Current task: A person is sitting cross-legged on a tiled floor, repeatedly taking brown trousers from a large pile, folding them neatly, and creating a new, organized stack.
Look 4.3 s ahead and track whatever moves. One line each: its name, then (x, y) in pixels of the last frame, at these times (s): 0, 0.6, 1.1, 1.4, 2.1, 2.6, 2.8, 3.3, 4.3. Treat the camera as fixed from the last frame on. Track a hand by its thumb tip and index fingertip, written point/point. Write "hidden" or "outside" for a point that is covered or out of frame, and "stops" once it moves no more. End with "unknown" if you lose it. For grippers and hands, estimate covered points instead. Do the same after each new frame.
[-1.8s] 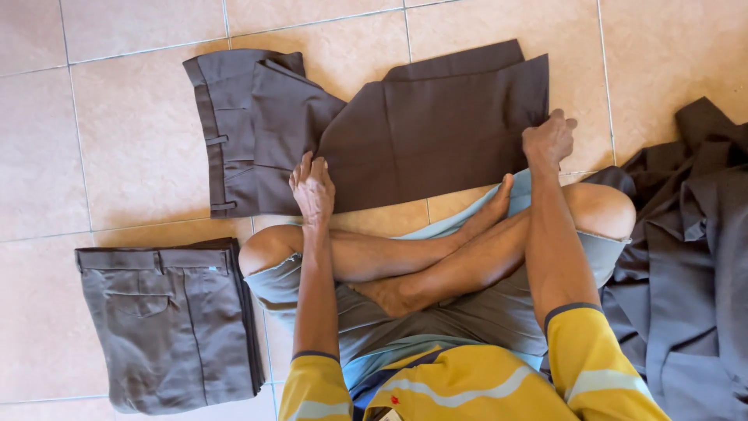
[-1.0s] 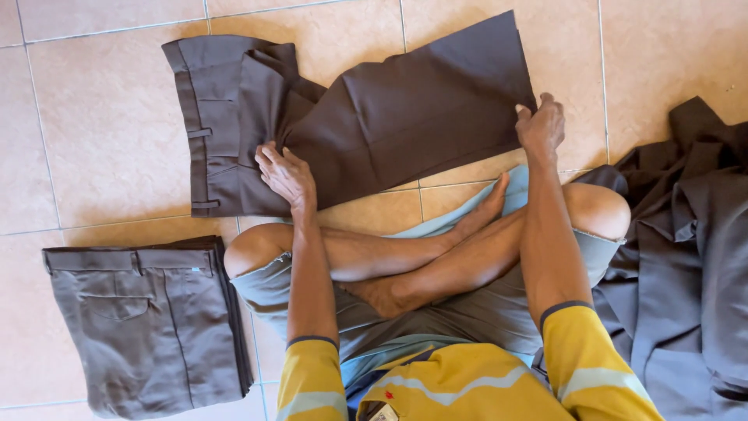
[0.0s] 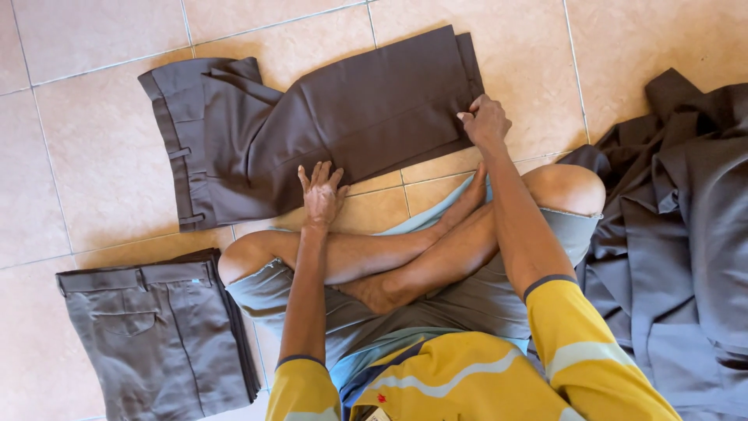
brown trousers: (318, 129) (320, 131) (326, 143) (304, 111) (320, 126) (317, 131) (318, 130) (316, 132) (323, 125)
left hand: (346, 189)/(342, 169) (361, 191)/(352, 179) (389, 163)/(376, 142) (361, 175)/(355, 167) (281, 177)/(277, 189) (308, 185)/(311, 198) (319, 177)/(300, 186) (327, 159)/(291, 148) (362, 170)/(324, 145)
right hand: (464, 115)/(474, 110) (480, 114)/(484, 111) (514, 80)/(516, 63) (479, 101)/(477, 83) (478, 117)/(487, 122) (480, 111)/(502, 108) (487, 112)/(499, 113) (480, 112)/(498, 113) (471, 102)/(510, 85)

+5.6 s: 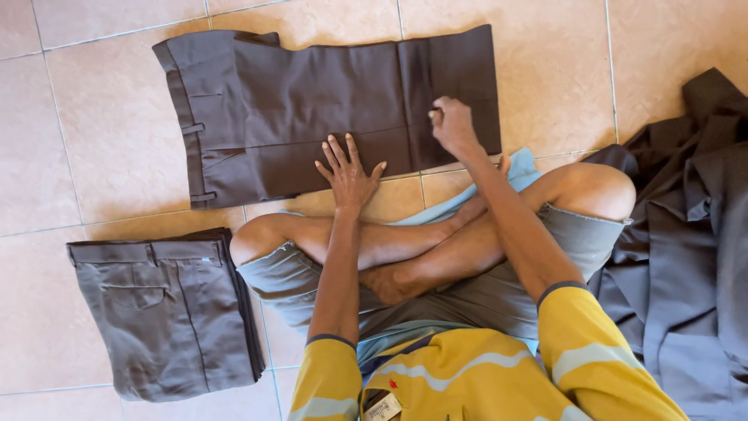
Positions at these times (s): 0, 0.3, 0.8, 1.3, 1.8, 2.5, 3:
brown trousers: (333, 115) (328, 113) (350, 110) (336, 109) (307, 108) (354, 110) (347, 111)
left hand: (386, 166)/(348, 135) (385, 161)/(347, 134) (391, 173)/(361, 139) (391, 171)/(373, 138) (391, 170)/(372, 165) (377, 158)/(368, 170) (366, 154)/(361, 156)
right hand: (432, 110)/(434, 104) (472, 96)/(504, 82) (443, 117)/(474, 94) (437, 89)/(438, 80) (445, 89)/(456, 87) (509, 85)/(521, 93) (497, 101)/(515, 102)

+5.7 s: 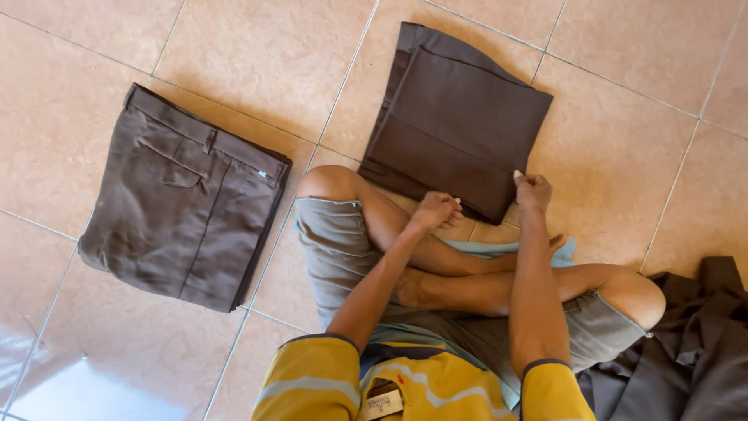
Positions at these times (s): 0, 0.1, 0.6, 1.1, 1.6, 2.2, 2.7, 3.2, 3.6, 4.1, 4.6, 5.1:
brown trousers: (453, 123) (461, 125) (467, 129) (465, 132) (477, 109) (473, 127) (481, 131) (514, 139) (507, 142) (502, 147) (497, 139) (492, 138)
left hand: (458, 195)/(457, 202) (439, 173)/(433, 175) (390, 129)/(375, 134) (410, 135)/(379, 131) (451, 84)/(448, 69) (469, 205)/(477, 192) (422, 179)/(413, 172) (413, 155)/(406, 149) (427, 189)/(417, 183) (447, 192)/(443, 186) (455, 164)/(449, 118) (427, 132)/(419, 89)
right hand: (515, 172)/(520, 176) (525, 180)/(526, 185) (523, 175)/(521, 183) (519, 177)/(524, 187) (516, 178)/(518, 192) (519, 187)/(513, 190) (493, 192)/(494, 199) (541, 203)/(562, 204) (529, 189)/(553, 175) (446, 191)/(474, 169) (444, 184)/(471, 165) (444, 182)/(470, 163)

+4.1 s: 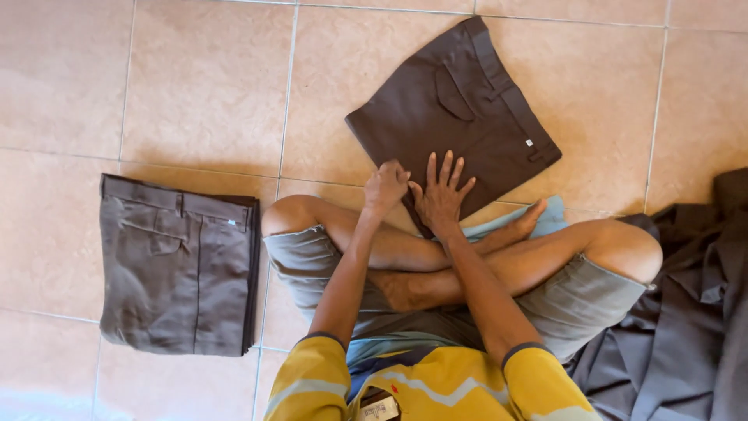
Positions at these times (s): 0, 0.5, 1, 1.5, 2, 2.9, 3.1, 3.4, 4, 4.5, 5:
brown trousers: (453, 126) (444, 121) (440, 121) (447, 122) (435, 128) (418, 120) (420, 123) (419, 123) (427, 126) stops
left hand: (412, 187)/(407, 182) (411, 157)/(392, 114) (377, 133)/(356, 95) (384, 150)/(349, 133) (375, 163)/(352, 136) (391, 147)/(363, 128) (391, 149)/(363, 128) (385, 148)/(357, 127) (364, 141)/(343, 141) (366, 138)/(340, 140) (370, 141)/(348, 142)
right hand: (412, 185)/(433, 156) (407, 180)/(427, 153) (407, 178)/(426, 152) (409, 179)/(432, 153) (425, 191)/(430, 170) (486, 155)/(501, 151) (484, 155)/(502, 152) (485, 151)/(499, 156) (486, 145)/(501, 156) (487, 141)/(502, 154) (478, 144)/(501, 151)

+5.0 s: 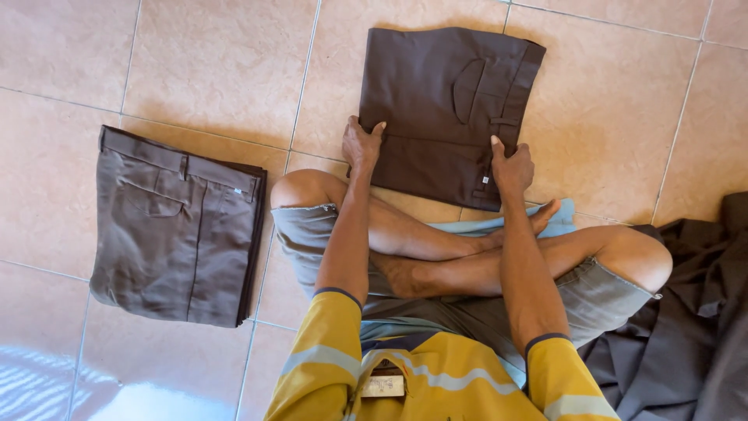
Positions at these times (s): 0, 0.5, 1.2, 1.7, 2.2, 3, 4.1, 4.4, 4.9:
brown trousers: (444, 117) (442, 120) (301, 116) (67, 236) (142, 246) (150, 232) hidden hidden hidden
left hand: (383, 125)/(360, 123) (377, 125)/(358, 116) (238, 147)/(232, 161) (51, 322)/(61, 340) (159, 306)/(164, 316) (172, 277)/(137, 315) outside outside outside
right hand: (493, 139)/(514, 149) (496, 135)/(510, 134) (408, 71)/(411, 68) (122, 155)/(126, 146) (199, 198)/(186, 173) (190, 182)/(195, 142) outside outside (704, 401)/outside

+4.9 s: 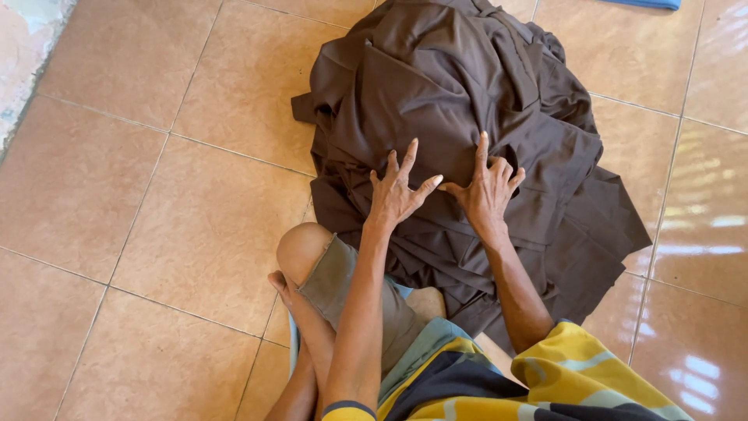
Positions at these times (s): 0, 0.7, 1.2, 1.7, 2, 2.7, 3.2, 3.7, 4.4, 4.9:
brown trousers: (438, 105) (424, 116) (392, 113) (252, 158) (182, 254) (202, 270) (148, 367) (147, 374) (185, 372) (166, 374)
left hand: (441, 179)/(415, 140) (390, 176)/(371, 154) (313, 186)/(298, 160) (166, 289)/(133, 284) (152, 377)/(122, 384) (229, 368)/(228, 372) outside (215, 383)/(213, 396) (263, 362)/(250, 361) outside/(168, 418)
right hand: (445, 191)/(486, 136) (393, 226)/(400, 224) (336, 184)/(368, 136) (241, 234)/(222, 209) (214, 326)/(182, 305) (244, 269)/(234, 238) (211, 392)/(202, 374) (230, 308)/(210, 294) outside/(139, 401) (179, 329)/(161, 333)

